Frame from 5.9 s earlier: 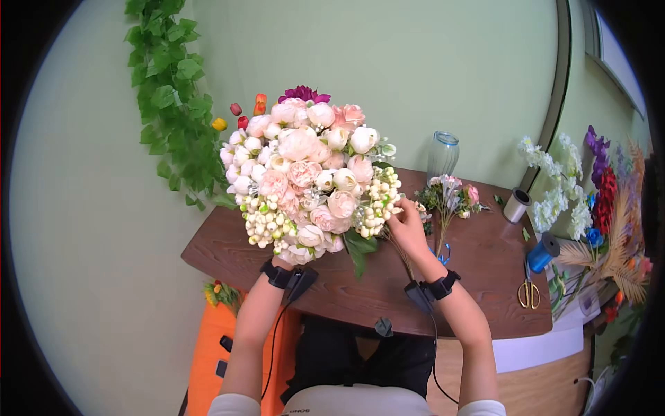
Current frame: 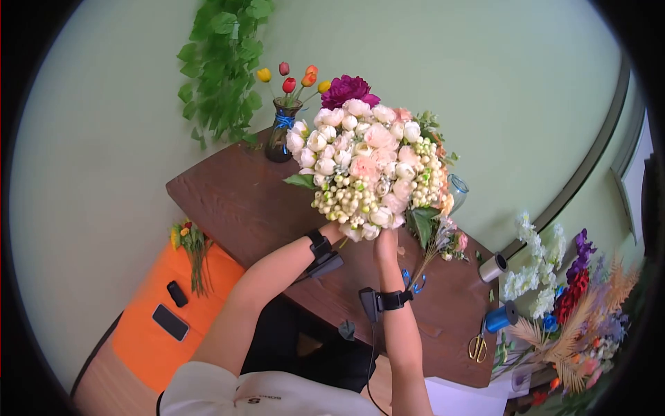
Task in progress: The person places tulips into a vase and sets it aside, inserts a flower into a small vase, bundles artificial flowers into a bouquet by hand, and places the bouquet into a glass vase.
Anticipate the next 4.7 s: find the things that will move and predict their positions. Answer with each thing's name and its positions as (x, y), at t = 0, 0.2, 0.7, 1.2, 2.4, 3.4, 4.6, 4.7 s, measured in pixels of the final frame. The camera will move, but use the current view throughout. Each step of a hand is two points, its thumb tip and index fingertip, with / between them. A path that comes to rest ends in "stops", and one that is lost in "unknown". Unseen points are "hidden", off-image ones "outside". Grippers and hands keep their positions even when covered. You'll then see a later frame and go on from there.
white and blush bouquet with berries: (366, 168) (364, 158) (356, 146) (361, 147) hidden hidden (366, 153) (368, 151)
peach rose bunch: (436, 161) (433, 154) (424, 142) (428, 145) hidden hidden (450, 185) (455, 187)
pink rose bunch: (445, 241) (445, 241) (445, 241) (445, 241) (445, 241) (461, 210) (469, 255) (469, 255)
left hand: (355, 201)/(370, 198) (365, 193)/(381, 182) (371, 180)/(377, 173) (368, 177)/(377, 173) unknown
right hand: (381, 216)/(380, 206) (384, 216)/(387, 202) (377, 225)/(378, 213) (384, 233)/(376, 227) (398, 239)/(390, 237) (440, 233)/(441, 235) (403, 184)/(399, 174) (412, 178)/(406, 162)

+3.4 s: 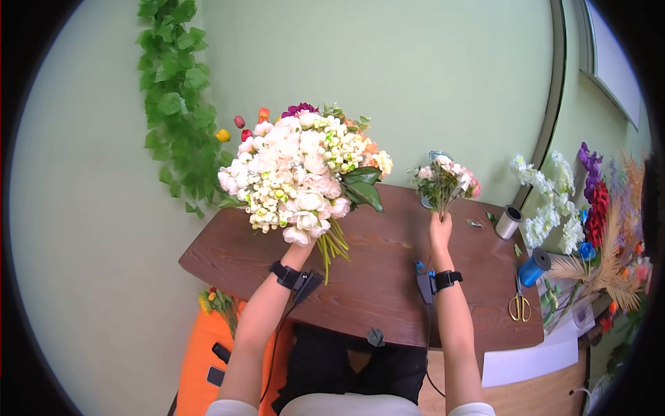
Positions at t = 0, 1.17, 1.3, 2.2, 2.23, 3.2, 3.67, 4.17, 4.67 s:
white and blush bouquet with berries: hidden (323, 174) (322, 172) (323, 175) (322, 174) (339, 176) (334, 184) (340, 188) (330, 178)
pink rose bunch: (445, 184) (403, 243) (403, 243) (403, 243) (403, 243) (426, 223) (431, 219) stops
right hand: (434, 214)/(437, 215) (341, 195)/(324, 192) (350, 185)/(331, 177) (375, 180)/(373, 174) (375, 181)/(375, 174) unknown

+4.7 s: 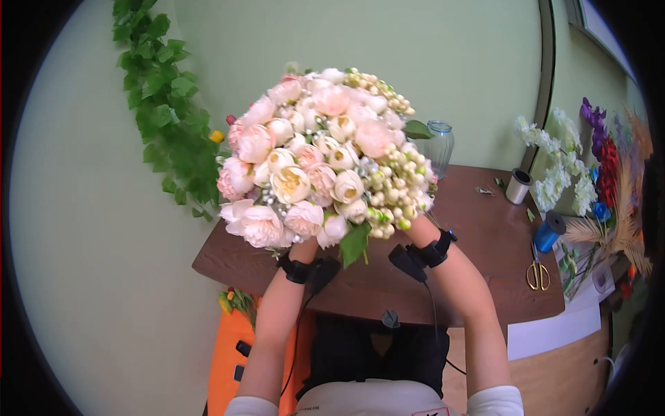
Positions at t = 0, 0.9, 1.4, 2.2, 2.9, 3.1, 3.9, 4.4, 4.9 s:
white and blush bouquet with berries: (324, 161) (273, 161) (260, 191) (295, 233) (292, 227) (266, 210) (294, 209) (315, 221) (335, 191)
peach rose bunch: hidden hidden (270, 100) (272, 119) (287, 114) (266, 94) (303, 102) (341, 115) hidden
pink rose bunch: (429, 189) (428, 152) (414, 187) (408, 205) (405, 207) (412, 208) (406, 212) (422, 211) (449, 199)
left hand: (333, 207)/(331, 193) (316, 186)/(311, 184) (274, 287)/(267, 271) (282, 269)/(278, 253) (273, 273)/(272, 260) (274, 280)/(273, 268) (281, 288)/(282, 280) (282, 296)/(280, 293) (333, 249)/(331, 232)
right hand: (361, 208)/(350, 185) (426, 184)/(433, 180) (390, 188)/(394, 169) (379, 193)/(384, 172) (381, 188)/(386, 167) (411, 208)/(414, 185) (379, 199)/(384, 175) (397, 219)/(400, 194) (402, 212)/(403, 187)

